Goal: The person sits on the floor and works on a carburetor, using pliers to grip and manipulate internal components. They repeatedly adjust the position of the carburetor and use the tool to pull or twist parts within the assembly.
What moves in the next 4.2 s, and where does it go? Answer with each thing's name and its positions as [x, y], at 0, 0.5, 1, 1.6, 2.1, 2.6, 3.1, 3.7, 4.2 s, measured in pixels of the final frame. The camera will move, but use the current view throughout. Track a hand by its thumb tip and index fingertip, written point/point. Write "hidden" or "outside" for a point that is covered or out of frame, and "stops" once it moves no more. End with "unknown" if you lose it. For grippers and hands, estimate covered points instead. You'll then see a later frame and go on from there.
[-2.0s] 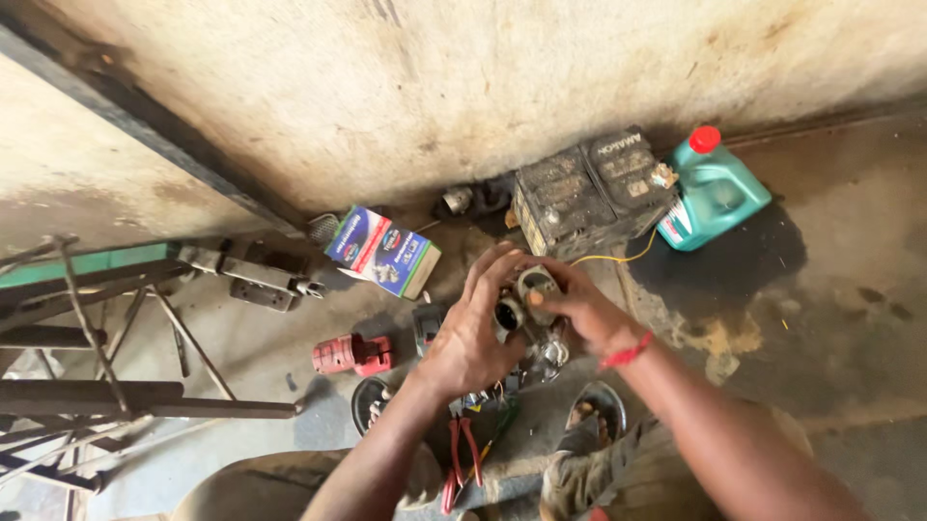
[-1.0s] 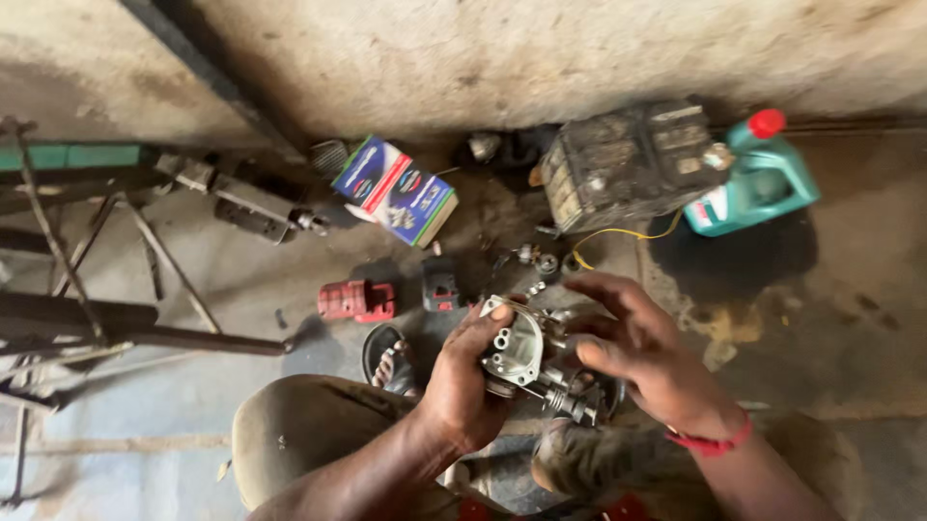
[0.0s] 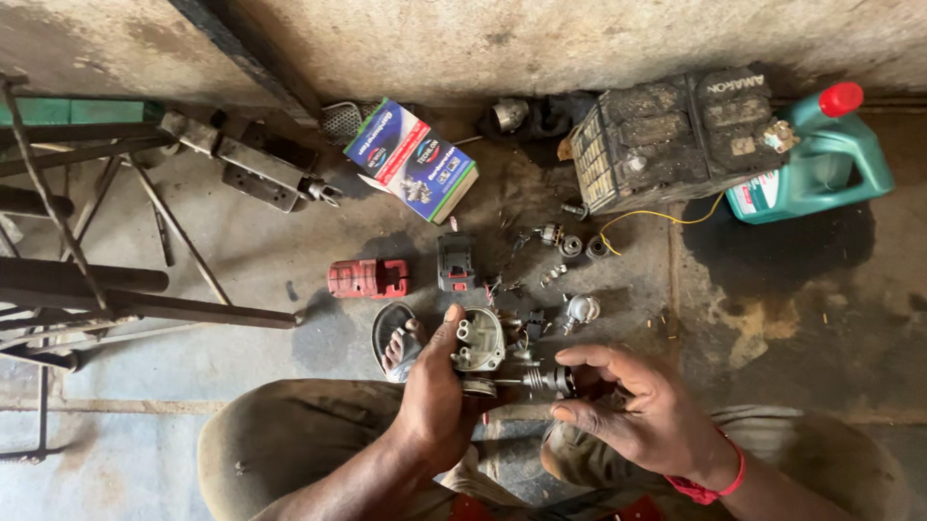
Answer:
metal carburetor: [492, 355] [498, 361] [498, 367] [511, 374] [509, 368] [507, 365] [509, 368] [530, 374] [546, 382]
left hand: [453, 311]/[503, 324] [458, 316]/[505, 333] [458, 322]/[514, 339] [474, 326]/[531, 347] [470, 325]/[522, 342] [464, 324]/[503, 327] [484, 329]/[500, 325] [492, 327]/[500, 322] [504, 349]/[533, 362]
right hand: [569, 413]/[562, 364] [561, 418]/[560, 373] [576, 424]/[564, 377] [558, 449]/[571, 392] [569, 455]/[566, 383] [591, 461]/[584, 368] [627, 396]/[602, 394] [644, 365]/[622, 375] [658, 371]/[626, 377]

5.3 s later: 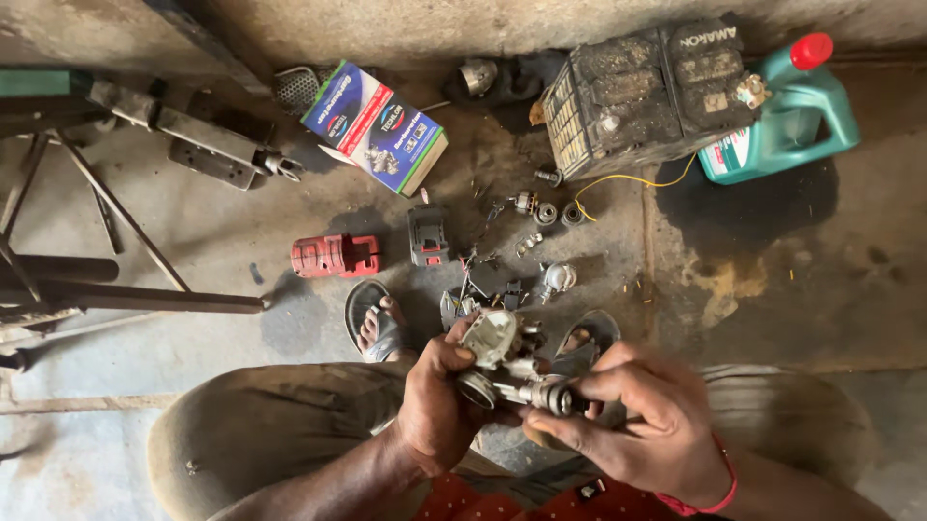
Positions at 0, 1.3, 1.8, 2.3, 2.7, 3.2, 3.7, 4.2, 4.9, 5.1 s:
metal carburetor: [504, 362] [498, 352] [491, 345] [489, 342] [495, 342] [492, 341] [490, 342] [517, 380] stops
left hand: [463, 349]/[510, 318] [482, 338]/[502, 305] [481, 344]/[485, 295] [477, 350]/[474, 287] [478, 344]/[482, 289] [481, 352]/[482, 286] [478, 348]/[483, 288] [510, 352]/[536, 353] stops
right hand: [544, 427]/[578, 398] [546, 423]/[558, 389] [539, 436]/[548, 370] [540, 426]/[557, 371] [539, 423]/[557, 368] [529, 435]/[557, 376] [529, 431]/[548, 377] [568, 453]/[540, 411] [572, 445]/[538, 387] [572, 442]/[534, 393]

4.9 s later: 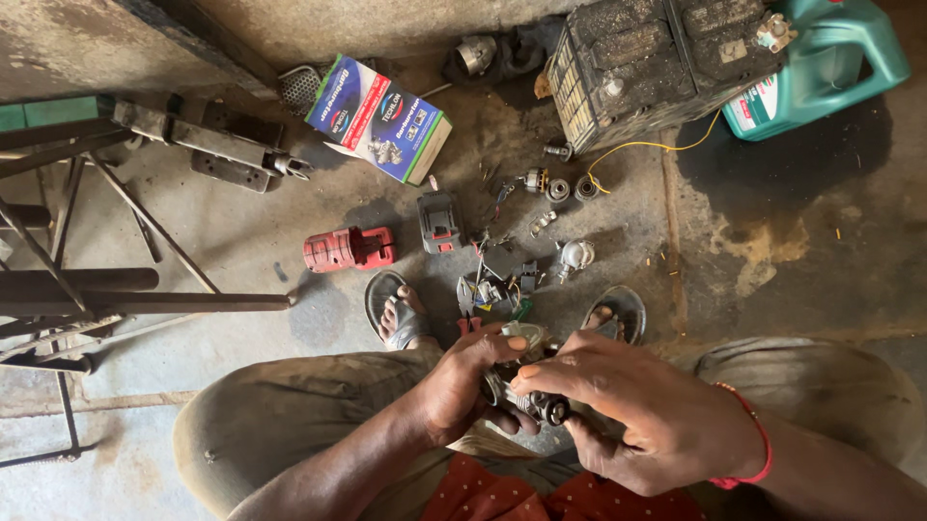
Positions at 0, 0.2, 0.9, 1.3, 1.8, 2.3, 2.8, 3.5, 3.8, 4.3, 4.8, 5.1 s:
metal carburetor: [519, 370] [520, 368] [518, 361] [519, 363] [518, 364] [513, 363] [495, 341] [493, 335] [493, 335] [501, 362] [481, 309] [494, 332]
left hand: [512, 340]/[542, 342] [511, 340]/[540, 341] [510, 340]/[538, 332] [511, 346]/[536, 341] [507, 335]/[538, 329] [509, 340]/[537, 321] [488, 326]/[497, 299] [478, 313]/[499, 298] [480, 308]/[502, 303] [495, 320]/[530, 341] [465, 282]/[481, 274] [473, 299]/[502, 313]
right hand: [571, 430]/[528, 372] [571, 426]/[522, 379] [566, 423]/[518, 370] [569, 433]/[538, 349] [556, 455]/[585, 380] [570, 439]/[556, 423] [558, 415]/[555, 370] [558, 365]/[539, 335] [532, 397]/[516, 334] [563, 396]/[531, 364] [570, 350]/[541, 309] [577, 336]/[552, 302]

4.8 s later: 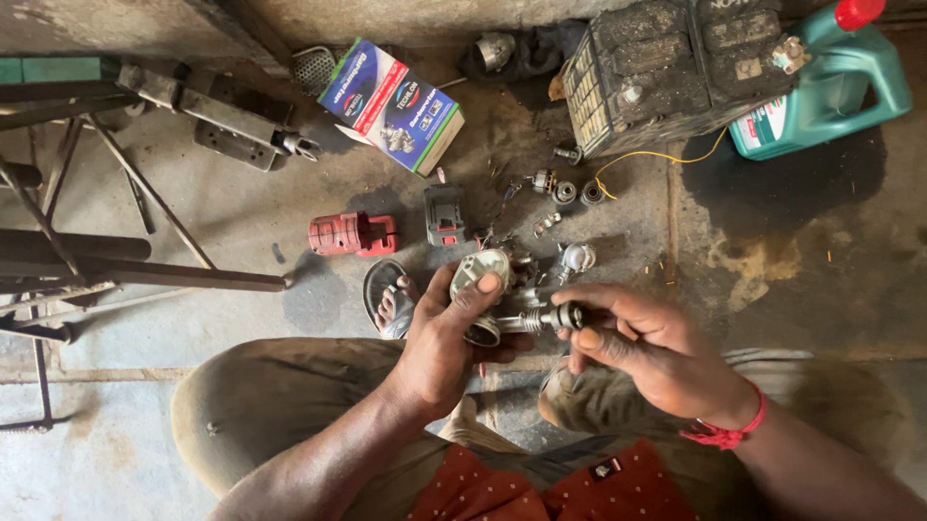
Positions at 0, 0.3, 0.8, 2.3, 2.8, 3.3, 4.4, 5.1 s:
metal carburetor: [497, 300] [508, 324] [519, 327] [515, 319] [518, 324] [515, 320] [541, 323] [521, 329]
left hand: [485, 271]/[497, 266] [489, 289]/[515, 306] [515, 315]/[509, 303] [506, 303]/[508, 298] [505, 306]/[513, 302] [500, 295]/[514, 297] [497, 294]/[528, 304] [511, 306]/[505, 293]
right hand: [585, 345]/[557, 303] [591, 332]/[567, 297] [576, 371]/[574, 336] [573, 368]/[574, 334] [561, 389]/[577, 325] [611, 367]/[587, 336] [650, 332]/[641, 296] [603, 368]/[613, 351]

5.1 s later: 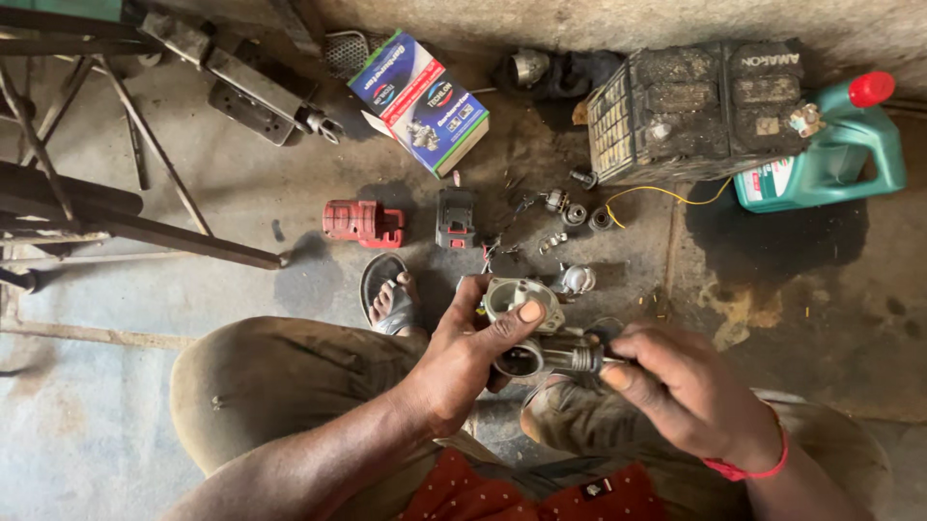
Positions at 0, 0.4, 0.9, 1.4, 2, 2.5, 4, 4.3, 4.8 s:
metal carburetor: [532, 331] [552, 332] [582, 359] [470, 280] [517, 271] [509, 288] [511, 252] [520, 239] [541, 246]
red-handled pliers: [467, 297] [467, 297] [467, 297] [490, 344] [506, 378] [603, 266] [591, 301] [594, 297] [636, 285]
left hand: [531, 307]/[519, 295] [543, 320]/[525, 307] [565, 357]/[558, 310] [428, 211]/[493, 242] [486, 259]/[523, 246] [532, 296]/[524, 263] [489, 324]/[509, 184] [498, 256]/[553, 193] [555, 273]/[527, 202]
right hand: [608, 378]/[617, 363] [640, 321]/[630, 342] [609, 279]/[603, 296] [504, 248]/[497, 258] [497, 308]/[495, 320] [609, 338]/[606, 297] [567, 384]/[593, 322] [574, 406]/[577, 342] [599, 370]/[613, 330]

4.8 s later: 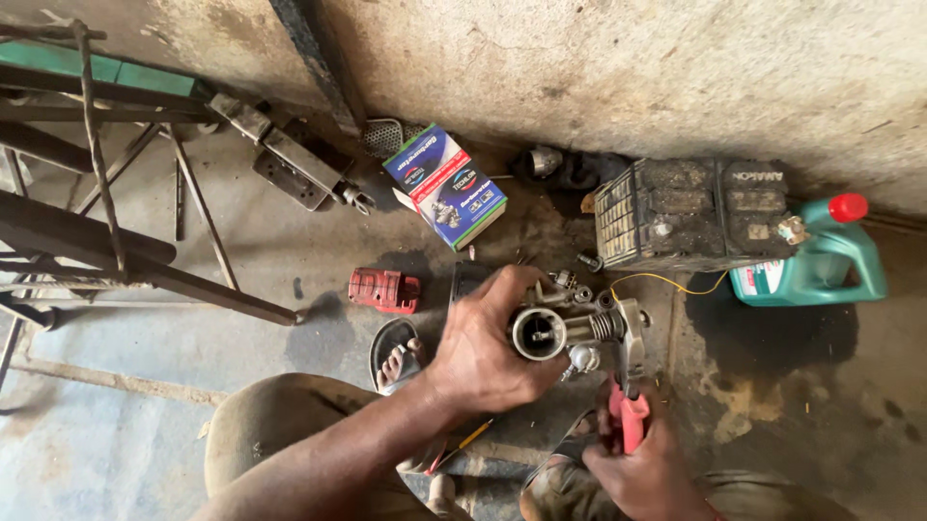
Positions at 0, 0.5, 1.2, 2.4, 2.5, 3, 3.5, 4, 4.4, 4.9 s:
metal carburetor: [550, 321] [561, 370] [526, 334] [533, 341] [546, 342] [555, 377] [521, 328] [503, 349] [513, 342] [503, 328]
red-handled pliers: [630, 365] [661, 393] [608, 374] [614, 374] [631, 376] [668, 418] [607, 375] [582, 383] [584, 380] [582, 368]
left hand: [562, 346]/[541, 281] [583, 411]/[584, 351] [512, 341]/[532, 310] [519, 342]/[540, 316] [538, 366]/[538, 301] [561, 420]/[582, 370] [513, 356]/[537, 303] [507, 376]/[497, 311] [515, 343]/[525, 339] [509, 345]/[501, 285]
right hand: [593, 445]/[608, 407] [629, 393]/[655, 365] [589, 472]/[587, 410] [601, 435]/[592, 414] [614, 420]/[605, 406] [643, 413]/[673, 390] [574, 446]/[586, 403] [575, 443]/[580, 421] [574, 475]/[570, 443] [587, 445]/[562, 395]

